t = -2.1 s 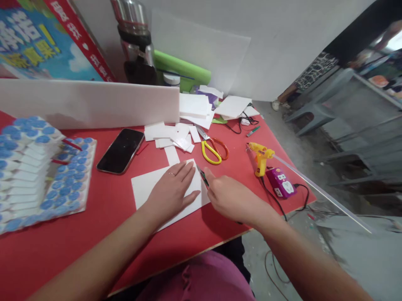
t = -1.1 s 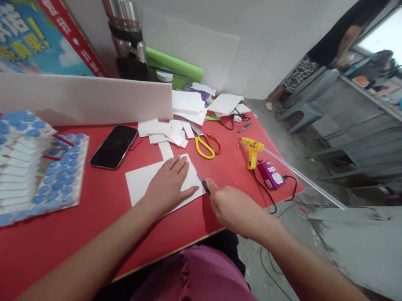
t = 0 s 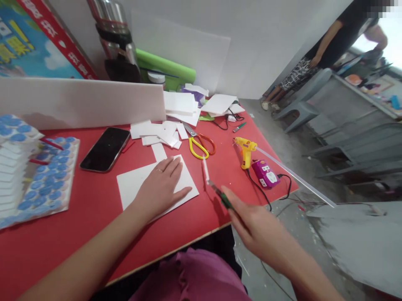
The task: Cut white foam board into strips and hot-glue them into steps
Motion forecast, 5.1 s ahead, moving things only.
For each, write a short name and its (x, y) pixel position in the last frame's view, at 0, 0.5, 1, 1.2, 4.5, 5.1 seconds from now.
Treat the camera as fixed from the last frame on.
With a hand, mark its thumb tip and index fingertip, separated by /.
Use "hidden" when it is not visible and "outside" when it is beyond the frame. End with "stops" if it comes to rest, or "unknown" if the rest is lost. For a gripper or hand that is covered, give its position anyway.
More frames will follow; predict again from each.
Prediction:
green utility knife: (225, 200) (224, 184) (217, 180) stops
white foam board sheet: (156, 187) (156, 187) (156, 187) (156, 187) (140, 188) (176, 182)
white foam board panel: hidden hidden hidden hidden (203, 127) (96, 90)
thin foam offcut strip: (205, 170) (193, 155) (193, 155) (191, 153) hidden hidden
left hand: (191, 188)/(184, 165) (187, 184)/(183, 161) (170, 202)/(159, 161) (164, 221)/(161, 169) (131, 233)/(122, 169) (170, 223)/(172, 166)
right hand: (230, 213)/(219, 188) (225, 186)/(217, 169) (212, 173)/(210, 165) (203, 161)/(203, 164) (238, 135)/(239, 154) (140, 96)/(145, 103)

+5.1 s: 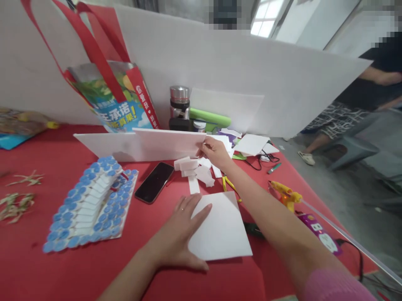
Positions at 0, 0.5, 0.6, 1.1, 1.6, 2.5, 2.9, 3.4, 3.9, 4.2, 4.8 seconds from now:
green utility knife: (254, 230) (254, 230) (254, 230) (254, 230) (254, 230) (254, 230) (254, 230) (254, 230) (254, 230) (256, 226) (270, 217)
white foam board sheet: (217, 226) (206, 231) (206, 231) (206, 231) (206, 231) (206, 231) (206, 231) (206, 231) (206, 231) (206, 234) (200, 219)
white foam board panel: (171, 144) (168, 148) (169, 147) (168, 149) (165, 149) (163, 150) (159, 152) stops
black smartphone with reddish case: (155, 182) (155, 182) (155, 182) (155, 182) (155, 182) (159, 180) (163, 186) (164, 185) (157, 192) stops
left hand: (207, 274)/(212, 206) (203, 273)/(210, 210) (203, 268)/(209, 209) (204, 259)/(207, 209) (204, 255)/(206, 210) (158, 190)/(152, 173) (161, 195)/(154, 179) (162, 196)/(157, 181) (198, 231)/(194, 192) (199, 232)/(194, 195) (187, 204)/(179, 203)
right hand: (195, 144)/(196, 147) (191, 151)/(194, 156) (190, 151)/(196, 156) (190, 149)/(191, 154) (187, 150)/(190, 155) (186, 148)/(189, 156) (184, 150)/(187, 158) (193, 154)/(192, 152) (253, 208)/(248, 214) (257, 235)/(253, 220) (266, 217)/(270, 207)

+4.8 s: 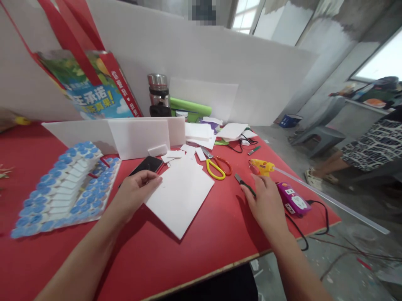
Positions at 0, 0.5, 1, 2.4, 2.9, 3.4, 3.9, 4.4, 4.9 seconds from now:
green utility knife: (250, 191) (256, 202) stops
white foam board sheet: (180, 192) (195, 187) (191, 222) (194, 205) stops
black smartphone: (160, 111) (160, 111) (160, 111) (160, 111) (160, 111) (157, 113) (151, 98) (116, 120) (119, 140)
left hand: (166, 178)/(160, 182) (173, 180)/(171, 187) (150, 164)/(165, 174) (179, 193)/(180, 183) (176, 192)/(176, 179) (172, 192)/(175, 180) (163, 185)/(165, 175) (164, 184)/(167, 177) (164, 185)/(168, 180)
right hand: (242, 185)/(246, 178) (215, 178)/(217, 174) (215, 212)/(208, 223) (191, 260)/(187, 209) (170, 123)/(170, 122) (164, 115)/(166, 115) (162, 89)/(162, 88) (130, 107)/(133, 107) (132, 125)/(131, 125)

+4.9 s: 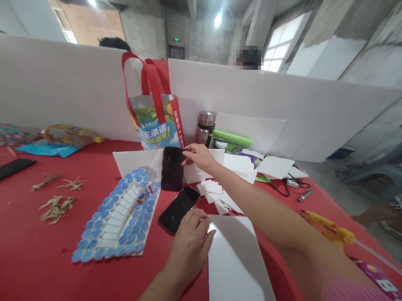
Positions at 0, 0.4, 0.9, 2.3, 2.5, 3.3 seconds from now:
stainless steel thermos: (205, 132) (205, 132) (206, 132) (258, 153) outside outside
left hand: (210, 228)/(214, 221) (207, 227)/(212, 222) (208, 226)/(213, 221) (189, 231)/(174, 189) unknown
right hand: (183, 153)/(182, 153) (186, 150)/(184, 150) (196, 132)/(209, 122) (224, 161)/(236, 130) outside/(236, 225) unknown

